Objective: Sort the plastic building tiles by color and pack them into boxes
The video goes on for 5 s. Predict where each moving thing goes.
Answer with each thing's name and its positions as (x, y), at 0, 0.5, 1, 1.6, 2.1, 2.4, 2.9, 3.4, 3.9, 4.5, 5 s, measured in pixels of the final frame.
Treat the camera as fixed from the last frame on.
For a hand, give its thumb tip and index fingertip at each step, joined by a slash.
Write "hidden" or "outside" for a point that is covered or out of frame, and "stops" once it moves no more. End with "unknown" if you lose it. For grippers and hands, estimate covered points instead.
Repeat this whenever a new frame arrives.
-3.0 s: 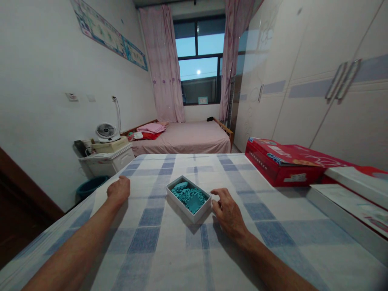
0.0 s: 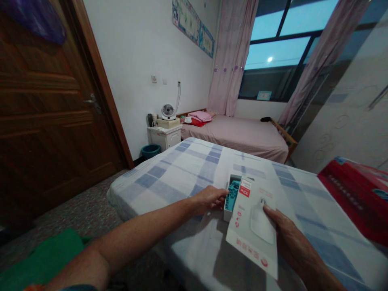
small white box: (233, 196) (240, 197) (242, 196) (224, 202) (194, 175) (177, 171) (183, 162) (190, 153) (247, 199) (236, 195) (239, 173)
white card with light bulb print: (255, 226) (270, 225) (276, 227) (257, 234) (252, 220) (255, 228) (255, 229) (256, 223) (286, 198) (259, 206) (252, 170)
bunch of teal tiles: (233, 194) (242, 191) (245, 191) (228, 200) (199, 175) (184, 175) (183, 181) stops
left hand: (231, 192)/(227, 200) (201, 185)/(202, 177) (198, 173)/(203, 176) (214, 180)/(234, 187) (192, 158)/(198, 164) (186, 157)/(187, 162) unknown
right hand: (259, 208)/(251, 201) (265, 210)/(256, 205) (269, 209)/(256, 207) (254, 206)/(241, 201) (257, 212)/(242, 199) (254, 215)/(239, 208) (254, 217)/(238, 207) (257, 213)/(246, 202) (289, 201)/(275, 191) (263, 203)/(259, 204) (258, 174)/(252, 177)

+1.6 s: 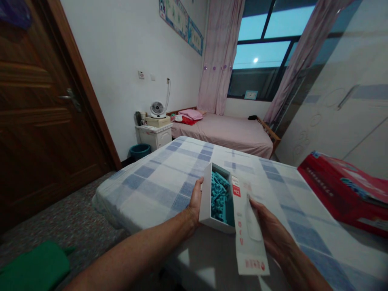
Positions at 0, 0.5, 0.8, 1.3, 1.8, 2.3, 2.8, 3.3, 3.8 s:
small white box: (217, 198) (189, 174) (171, 170) (177, 161) (185, 152) (240, 193) (229, 190) (231, 170) hidden
white card with light bulb print: (249, 226) (243, 214) (245, 221) (245, 222) (246, 216) (270, 191) (249, 201) (243, 168) hidden
bunch of teal tiles: (220, 196) (192, 173) (177, 174) (176, 181) stops
left hand: (206, 178)/(226, 183) (184, 157)/(191, 163) (178, 155)/(179, 160) unknown
right hand: (245, 200)/(233, 196) (247, 205)/(233, 194) (245, 209)/(231, 203) (245, 210)/(230, 202) (247, 207)/(237, 197) (276, 193)/(263, 185) (253, 197)/(249, 198) (248, 170)/(242, 173) unknown

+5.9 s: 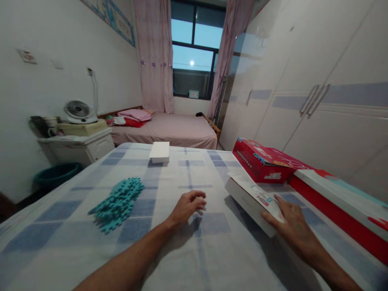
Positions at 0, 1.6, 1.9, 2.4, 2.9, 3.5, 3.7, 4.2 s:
long white box: (252, 206) (94, 182) (109, 178) (110, 163) (122, 149) (187, 183) (186, 183) (188, 158)
long white printed card: (258, 194) (201, 179) (202, 179) (203, 180) (204, 176) (205, 175) (202, 175) (194, 151)
bunch of orange tiles: hidden (113, 181) (131, 180) (131, 195) stops
left hand: (204, 198)/(205, 195) (106, 166)/(105, 174) (123, 163)/(121, 172) (121, 153)/(122, 160) (100, 136)/(121, 139) (185, 175)/(188, 174) (184, 175)/(192, 175) (183, 180)/(191, 184)
right hand: (265, 209)/(273, 198) (212, 188)/(207, 191) (211, 187)/(208, 192) (211, 187)/(207, 192) (212, 186)/(209, 181) (211, 185)/(208, 178) (207, 190)/(204, 181) (202, 162)/(203, 159)

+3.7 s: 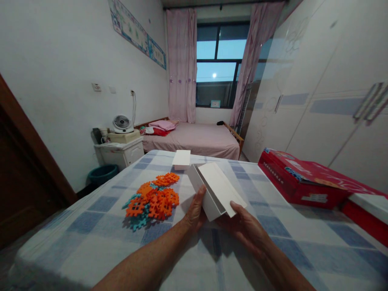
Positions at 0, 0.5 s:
long white box: (206, 194) (214, 171)
long white printed card: (222, 188) (220, 163)
left hand: (203, 185)/(212, 186) (203, 189)/(210, 195)
right hand: (227, 203)/(224, 194) (223, 173)/(224, 170)

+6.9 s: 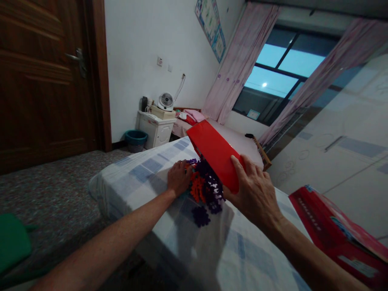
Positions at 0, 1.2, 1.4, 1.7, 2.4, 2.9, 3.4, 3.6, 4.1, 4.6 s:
red box with white interior: (217, 155) (276, 182) (265, 183) (263, 185) (266, 182) stops
large red printed carton: (336, 234) (336, 234) (336, 234) (336, 234) (336, 234) (336, 234) (338, 228) (336, 229) (334, 227) (341, 228)
left hand: (191, 166)/(189, 161) (190, 166)/(187, 160) (189, 167)/(187, 161) (189, 167)/(187, 160) (223, 181)/(222, 168) (256, 232)/(263, 227) (246, 231)/(258, 225) (244, 233)/(256, 225) (246, 232)/(256, 223) (251, 230)/(257, 223)
right hand: (228, 182)/(233, 157) (297, 188)/(292, 189) (290, 188)/(280, 188) (271, 197)/(283, 190) (311, 224)/(333, 216) (343, 241)/(369, 240) (352, 237)/(345, 239) (352, 234)/(344, 233) (347, 239)/(340, 239) (351, 250)/(352, 242)

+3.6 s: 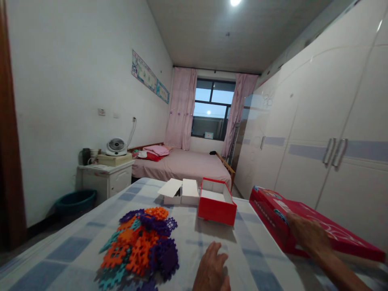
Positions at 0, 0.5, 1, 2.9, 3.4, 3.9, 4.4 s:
large red printed carton: (280, 220) (279, 218) (281, 217) (292, 263) (298, 283) (292, 283) (290, 277)
left hand: (218, 279)/(226, 257) (218, 276)/(224, 256) (218, 273)/(224, 257) outside/(265, 286) outside/(277, 290) (262, 286)/(271, 290) (262, 288)/(278, 289)
right hand: (289, 219)/(287, 220) (290, 226)/(288, 227) (296, 235)/(293, 226) outside outside outside outside

